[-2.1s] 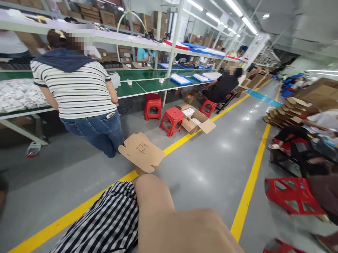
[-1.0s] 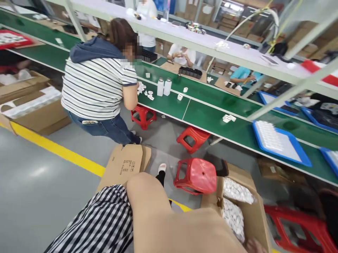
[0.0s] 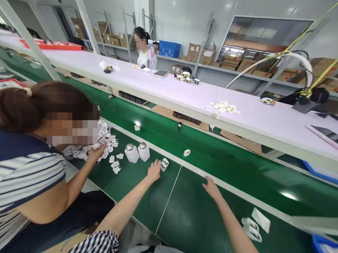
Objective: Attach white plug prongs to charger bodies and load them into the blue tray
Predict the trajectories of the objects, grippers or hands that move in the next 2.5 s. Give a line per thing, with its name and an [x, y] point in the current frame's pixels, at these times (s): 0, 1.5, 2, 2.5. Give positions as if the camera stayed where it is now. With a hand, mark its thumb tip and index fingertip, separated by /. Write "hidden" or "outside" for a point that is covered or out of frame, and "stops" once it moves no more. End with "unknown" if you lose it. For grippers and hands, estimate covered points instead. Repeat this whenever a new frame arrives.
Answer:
white charger body: [137, 127] [137, 127] [158, 139] [177, 164]
bunch of white charger bodies: [164, 164] [201, 193] stops
left hand: [157, 175]/[161, 161] [184, 157]/[182, 149] [161, 139]/[158, 138] [177, 166]/[179, 166]

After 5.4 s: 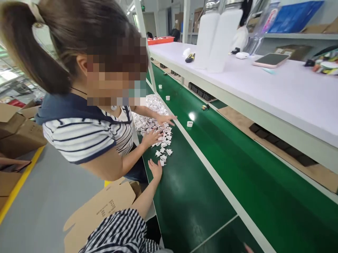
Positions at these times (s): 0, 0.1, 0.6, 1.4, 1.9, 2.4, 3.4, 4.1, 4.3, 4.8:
pile of white plug prongs: [164, 151] [164, 151] [167, 155] [185, 200] [191, 205] [191, 205] outside outside outside outside
small bunch of white plug prongs: hidden hidden hidden [168, 158] [168, 158] [176, 167] hidden hidden hidden hidden
left hand: [159, 161]/[152, 157] [157, 161]/[151, 157] [157, 151]/[151, 149] [179, 186]/[176, 175] [160, 157]/[156, 152] unknown
right hand: [220, 221]/[219, 215] [202, 196]/[201, 191] [177, 141]/[178, 140] [182, 173]/[179, 172] [189, 163]/[191, 160] [176, 154]/[174, 151] [239, 217]/[241, 206] outside outside outside

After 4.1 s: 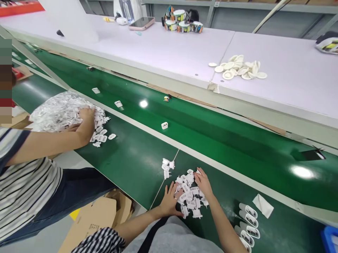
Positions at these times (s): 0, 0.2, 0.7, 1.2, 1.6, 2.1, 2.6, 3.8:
white charger body: [164, 126] [164, 126] [164, 126] [178, 131] [207, 185] [232, 225] stops
left hand: [181, 216]/[182, 190] [174, 188]/[172, 171] [189, 173]/[190, 165] [180, 132]/[180, 128] [209, 188]/[213, 181] [215, 218]/[220, 208] [197, 222]/[196, 210] outside/[238, 250]
right hand: [195, 174]/[192, 172] [201, 177]/[200, 171] [199, 164]/[200, 161] [197, 179]/[195, 174] outside [269, 249]/[269, 238] [264, 252]/[263, 239] outside

